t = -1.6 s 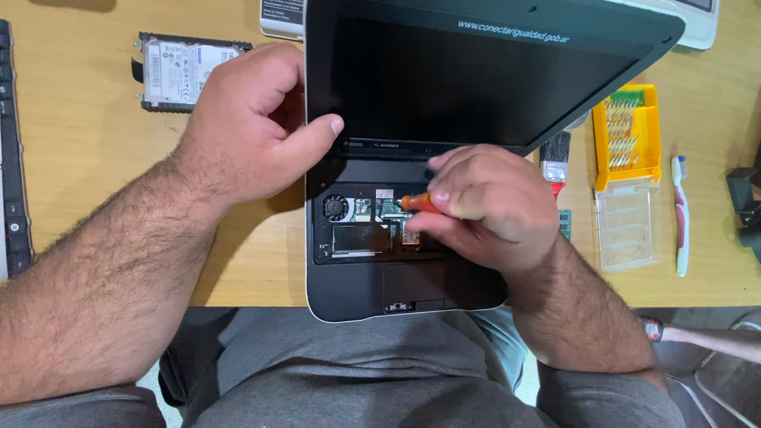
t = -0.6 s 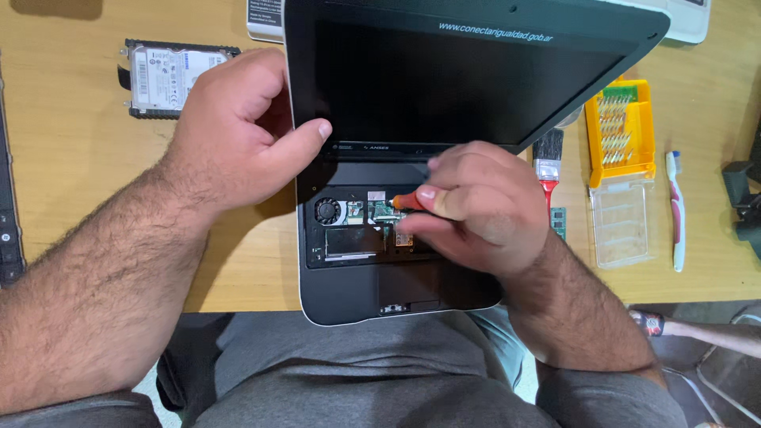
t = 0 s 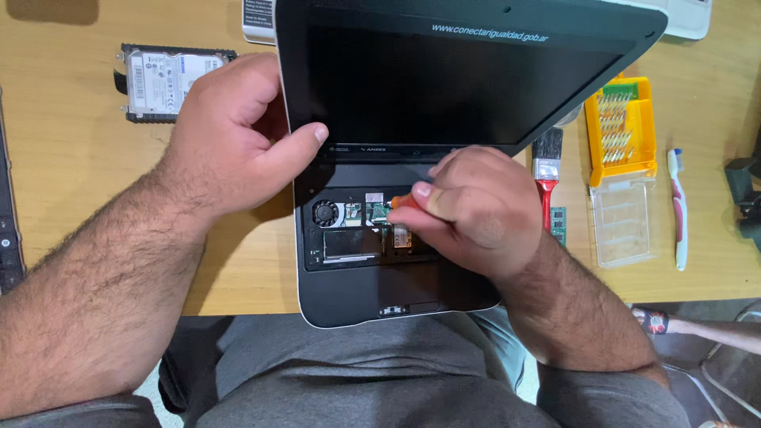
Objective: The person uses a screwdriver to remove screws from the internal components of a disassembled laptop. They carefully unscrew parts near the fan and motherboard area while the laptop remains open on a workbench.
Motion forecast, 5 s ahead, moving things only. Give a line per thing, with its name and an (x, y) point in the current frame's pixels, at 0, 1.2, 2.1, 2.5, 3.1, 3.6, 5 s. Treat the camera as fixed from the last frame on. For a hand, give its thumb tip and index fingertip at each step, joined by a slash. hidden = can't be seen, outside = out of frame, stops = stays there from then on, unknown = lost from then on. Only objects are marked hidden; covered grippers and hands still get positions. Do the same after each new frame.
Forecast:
orange-handled screwdriver: (409, 202) (409, 201) (402, 208) (413, 205) (405, 206) (408, 208) (425, 227)
right hand: (391, 214)/(423, 196) (394, 215)/(434, 201) (402, 219)/(408, 206) (396, 223)/(430, 206) (392, 219)/(410, 204) (392, 220)/(409, 205) (415, 247)/(435, 234)

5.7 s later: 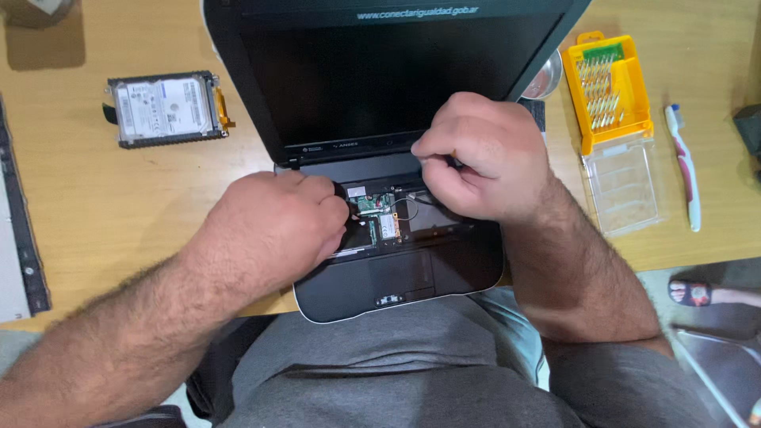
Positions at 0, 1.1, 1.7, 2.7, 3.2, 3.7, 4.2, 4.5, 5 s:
orange-handled screwdriver: hidden (683, 45) (529, 130) hidden hidden hidden hidden hidden hidden
black and white laptop: (380, 155) (380, 155) (374, 159) (401, 169) (404, 173) (417, 169) (424, 171) (407, 163) (369, 152)
left hand: (341, 229)/(319, 227) (425, 274)/(413, 252) (395, 319)/(401, 251) (372, 329)/(397, 281) (375, 335)/(402, 284) (371, 333)/(405, 282) (379, 328)/(414, 277) (382, 340)/(400, 276) (385, 320)/(398, 250)
right hand: (426, 141)/(416, 151) (657, 30)/(654, 24) (508, 141)/(522, 146) (540, 151)/(525, 153) (534, 158)/(527, 154) (547, 150)/(545, 156) (554, 158)/(556, 143) (535, 135)/(533, 138) (482, 123)/(532, 143)

